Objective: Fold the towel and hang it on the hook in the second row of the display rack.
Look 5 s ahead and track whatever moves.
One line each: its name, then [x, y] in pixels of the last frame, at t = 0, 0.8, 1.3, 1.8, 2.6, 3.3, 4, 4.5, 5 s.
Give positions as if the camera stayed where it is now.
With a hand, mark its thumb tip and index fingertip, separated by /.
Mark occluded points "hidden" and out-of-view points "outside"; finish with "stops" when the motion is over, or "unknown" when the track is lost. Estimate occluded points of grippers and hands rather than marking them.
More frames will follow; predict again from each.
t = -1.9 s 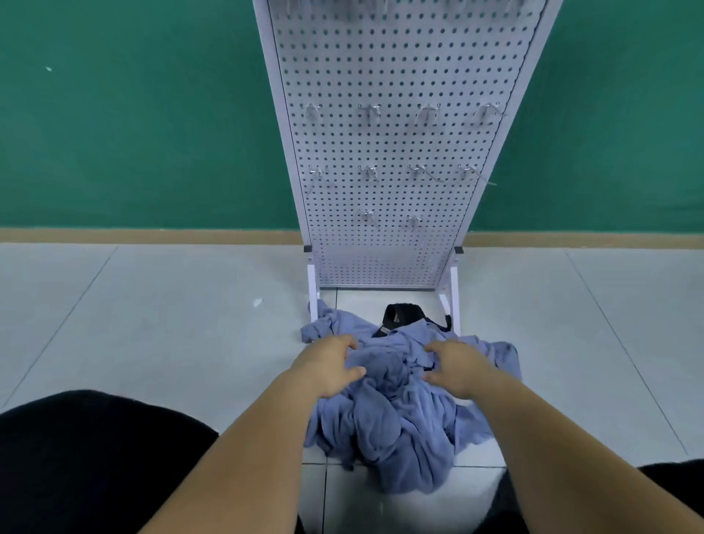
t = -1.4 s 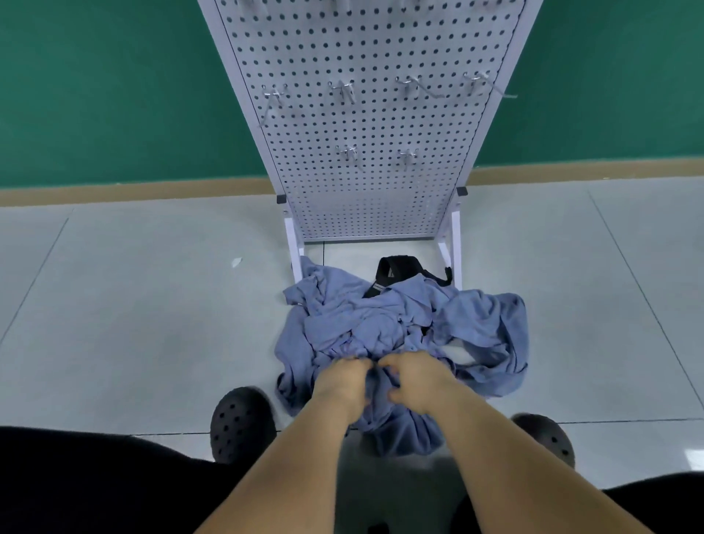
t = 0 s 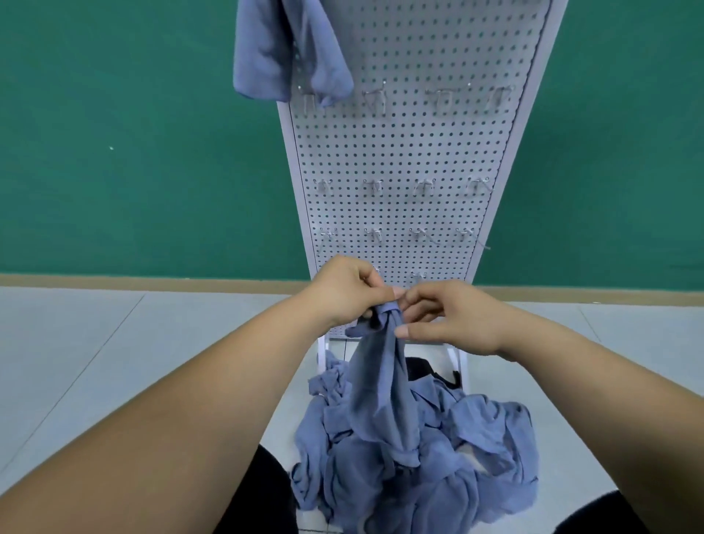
blue towel: [383, 380] [424, 343] [413, 330] [409, 339] [433, 354] [431, 328] [417, 347] [437, 357] [435, 344]
left hand: [403, 292]/[384, 297] [402, 286]/[402, 287] [384, 285]/[383, 284] [329, 276]/[326, 281] [408, 289]/[403, 293] [384, 299]/[384, 289] [412, 297]/[422, 283] [427, 305]/[429, 280] [433, 301]/[432, 291]
right hand: [399, 336]/[402, 317] [414, 276]/[421, 292] [423, 282]/[434, 293] [492, 303]/[504, 310] [461, 311]/[474, 312] [472, 294]/[474, 290] [432, 295]/[438, 298] [429, 294]/[441, 294] [436, 292]/[443, 299]

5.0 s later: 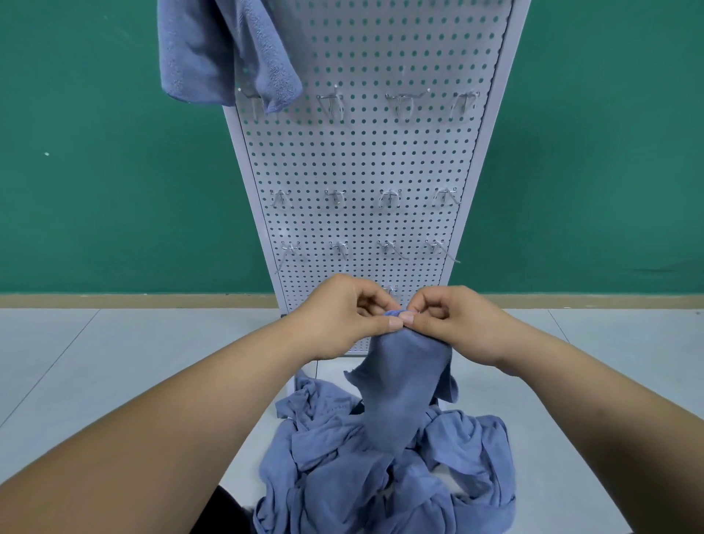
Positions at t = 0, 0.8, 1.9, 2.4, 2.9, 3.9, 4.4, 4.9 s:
blue towel: [400, 374] [388, 342] [405, 357] [391, 363] [401, 349] [394, 343] [390, 343] [399, 299]
left hand: [398, 326]/[396, 315] [306, 304]/[307, 303] [386, 290]/[384, 293] [381, 298]/[394, 295] [375, 316]/[375, 292] [396, 312]/[387, 291] [344, 247]/[343, 259] [301, 238]/[299, 242]
right hand: [401, 316]/[409, 322] [465, 335]/[486, 338] [413, 279]/[432, 273] [393, 299]/[404, 291] [423, 282]/[443, 272] [408, 306]/[422, 297] [434, 383]/[432, 374] [474, 268]/[473, 270]

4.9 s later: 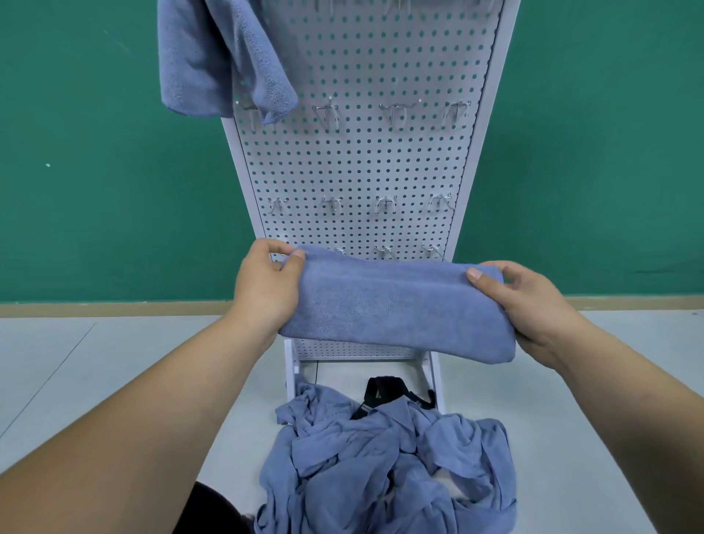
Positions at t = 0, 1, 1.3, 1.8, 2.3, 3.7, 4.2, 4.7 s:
blue towel: [396, 304] [403, 301] [402, 285] [408, 296] [401, 275] outside outside [333, 14]
left hand: [298, 245]/[296, 249] [329, 288]/[326, 287] [326, 266]/[314, 274] [389, 296]/[383, 297] [377, 280]/[367, 274] outside outside outside
right hand: [468, 272]/[468, 274] [476, 297]/[476, 288] [480, 270]/[489, 260] [400, 302]/[408, 274] [424, 260]/[431, 256] outside outside outside

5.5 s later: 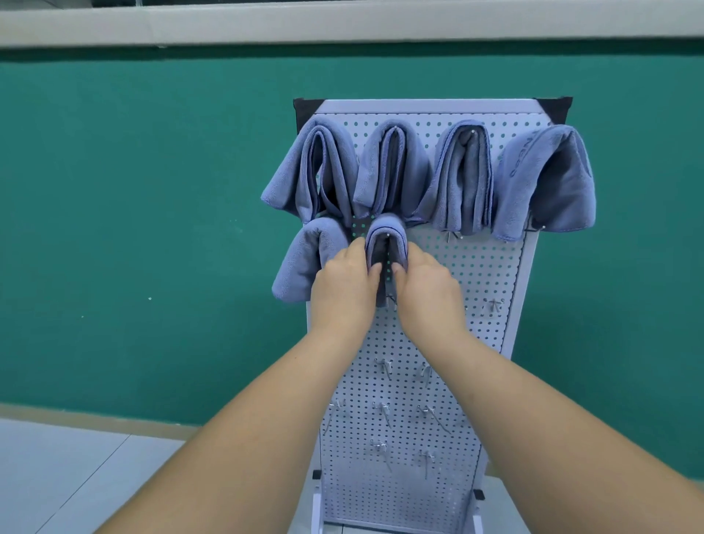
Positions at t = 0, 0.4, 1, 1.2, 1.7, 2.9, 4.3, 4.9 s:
blue towel: [386, 249] [381, 264] stops
left hand: [375, 261]/[366, 256] [393, 341]/[373, 313] outside outside outside [430, 489]/[431, 497] [424, 489]/[426, 501] [400, 472]/[403, 469]
right hand: [399, 263]/[403, 257] [413, 340]/[434, 303] outside outside outside [447, 524]/[447, 504] outside/[439, 513] [463, 483]/[480, 502]

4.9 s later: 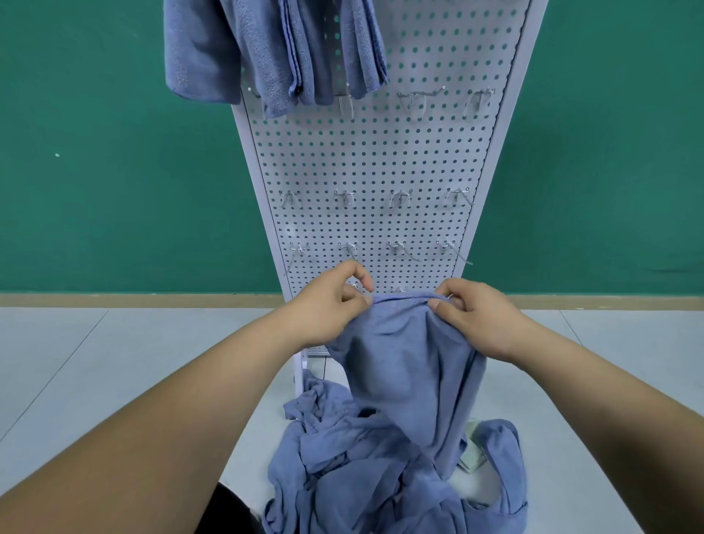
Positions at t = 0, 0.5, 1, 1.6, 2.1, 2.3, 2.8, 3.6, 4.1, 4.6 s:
blue towel with printed logo: [409, 369] [413, 352] [406, 359] [414, 389] [420, 348] [409, 344] [421, 393] [398, 374] [398, 339] [415, 351]
left hand: [364, 297]/[367, 294] [363, 292]/[359, 299] [338, 280]/[340, 288] [411, 310]/[405, 321] [358, 299]/[352, 309] [369, 298]/[366, 294] [404, 312]/[401, 297] [367, 293]/[369, 287] [313, 294]/[334, 304] [329, 289]/[330, 279]
right hand: [430, 301]/[447, 315] [451, 307]/[468, 324] [508, 329]/[497, 337] [443, 332]/[443, 324] [503, 333]/[496, 339] [462, 317]/[462, 311] [422, 316]/[434, 320] [458, 366]/[485, 361] [499, 332]/[504, 337] [505, 308]/[510, 289]

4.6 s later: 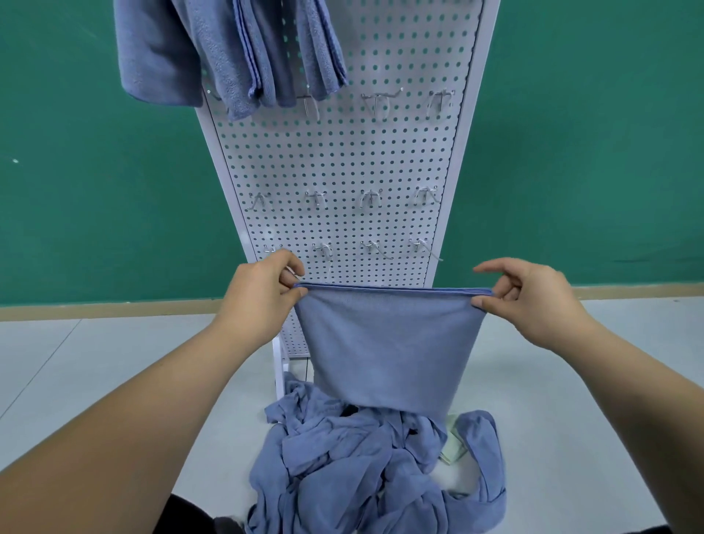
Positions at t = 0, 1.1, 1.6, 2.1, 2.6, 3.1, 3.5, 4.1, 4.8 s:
blue towel with printed logo: [387, 347] [383, 366] [377, 378] [392, 353] [372, 350] [380, 361] [364, 329] [381, 324] [384, 325]
left hand: [301, 290]/[301, 279] [376, 306]/[381, 310] [375, 313]/[378, 309] [363, 322]/[365, 301] [342, 297]/[338, 294] [372, 293]/[371, 296] [303, 243]/[304, 259] [295, 278]/[289, 285] [318, 325]/[317, 300]
right hand: [473, 302]/[477, 283] [398, 303]/[395, 301] [387, 312]/[386, 314] [405, 304]/[405, 303] [424, 306]/[422, 306] [382, 345]/[387, 314] [439, 377]/[446, 376] [460, 281]/[458, 300] [440, 328]/[445, 301]

